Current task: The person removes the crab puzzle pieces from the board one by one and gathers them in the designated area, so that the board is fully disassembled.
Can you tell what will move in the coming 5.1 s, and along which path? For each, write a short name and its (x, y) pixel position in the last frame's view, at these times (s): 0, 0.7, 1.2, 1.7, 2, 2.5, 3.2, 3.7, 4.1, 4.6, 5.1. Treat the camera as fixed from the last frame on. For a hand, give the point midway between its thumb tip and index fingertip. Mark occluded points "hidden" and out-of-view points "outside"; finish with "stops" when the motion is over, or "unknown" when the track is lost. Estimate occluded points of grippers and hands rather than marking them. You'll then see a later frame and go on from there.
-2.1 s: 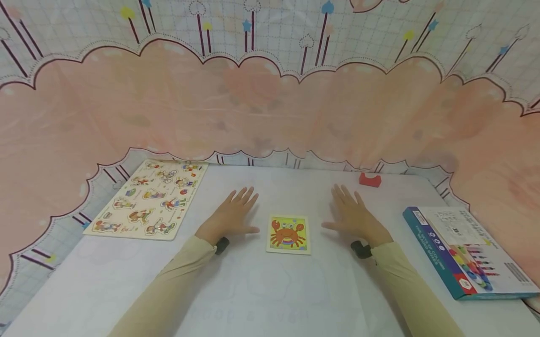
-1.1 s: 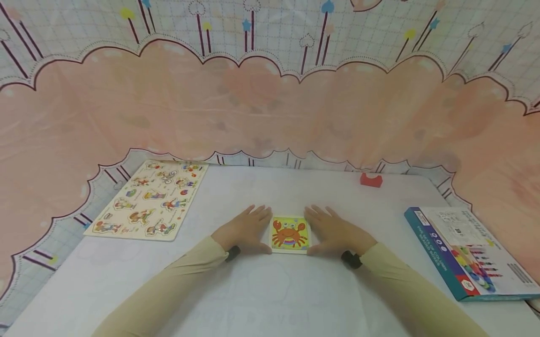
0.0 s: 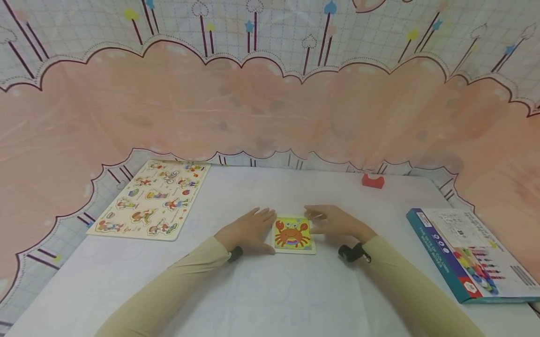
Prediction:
right hand: (299, 221) (293, 225) (291, 225) (291, 225) (291, 225) (289, 225) (278, 224) stops

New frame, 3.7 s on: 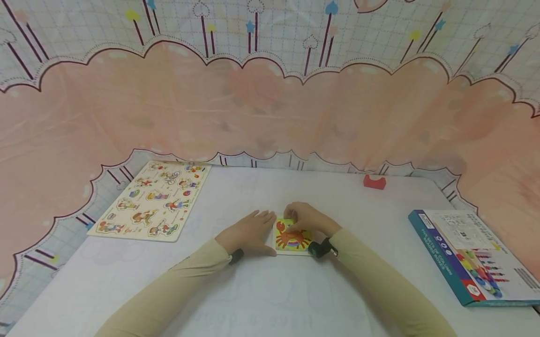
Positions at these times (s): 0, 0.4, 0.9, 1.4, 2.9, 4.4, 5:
left crab claw puzzle piece: (281, 226) (282, 225) (282, 225) (284, 223) (284, 185) (279, 189) (279, 189)
right hand: (279, 225) (279, 224) (279, 224) (279, 224) (282, 185) (281, 191) (285, 224)

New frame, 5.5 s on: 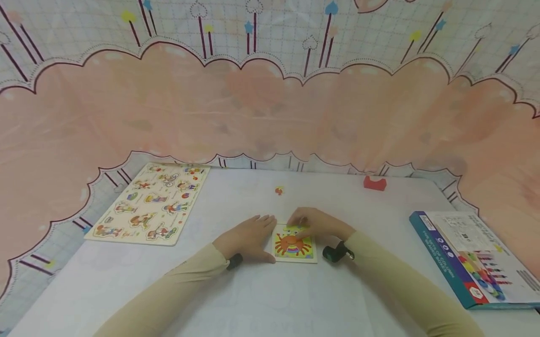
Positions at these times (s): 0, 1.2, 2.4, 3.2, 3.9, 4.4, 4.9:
crab eyes puzzle piece: (294, 230) (293, 230) (292, 227) (292, 227) (296, 215) (303, 188) (298, 187)
right hand: (284, 233) (283, 234) (286, 230) (285, 230) (290, 216) (298, 189) (295, 189)

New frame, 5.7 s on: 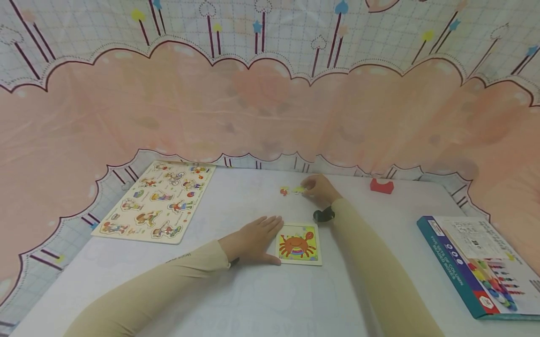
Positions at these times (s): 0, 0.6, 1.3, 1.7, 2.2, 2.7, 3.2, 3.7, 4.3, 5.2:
right crab claw puzzle piece: (310, 234) (310, 234) (310, 234) (310, 234) (310, 234) (309, 235) (309, 234) (310, 232) (310, 233) (315, 215)
right hand: (296, 191) (297, 190) (303, 208) (304, 231) (300, 237) (300, 237) (299, 238) (302, 232) (303, 232) (309, 215)

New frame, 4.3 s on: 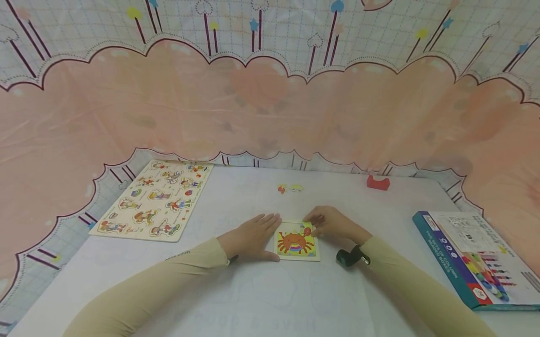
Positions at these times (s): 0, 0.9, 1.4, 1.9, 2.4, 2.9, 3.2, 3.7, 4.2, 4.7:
right crab claw puzzle piece: (308, 229) (313, 211) (317, 190) (315, 190) stops
right hand: (301, 229) (307, 212) (311, 191) (310, 189) (307, 190) (308, 189) (312, 187) (301, 207) (289, 231) (282, 238)

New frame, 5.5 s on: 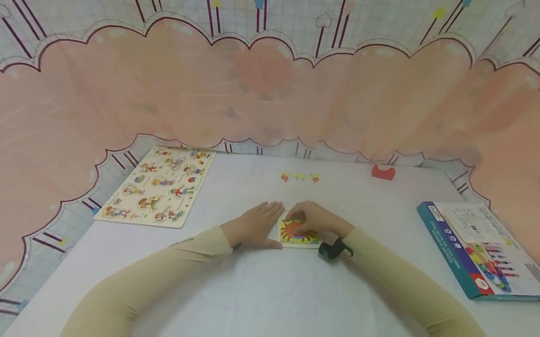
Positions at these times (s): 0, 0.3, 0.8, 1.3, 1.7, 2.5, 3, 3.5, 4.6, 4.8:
crab legs puzzle piece: (286, 227) (286, 227) (286, 227) (285, 226) (286, 226) (287, 226) (288, 224) (288, 223) (287, 185) (286, 185)
right hand: (283, 228) (283, 227) (282, 226) (282, 225) (282, 226) (282, 225) (283, 224) (283, 225) (285, 186) (284, 186)

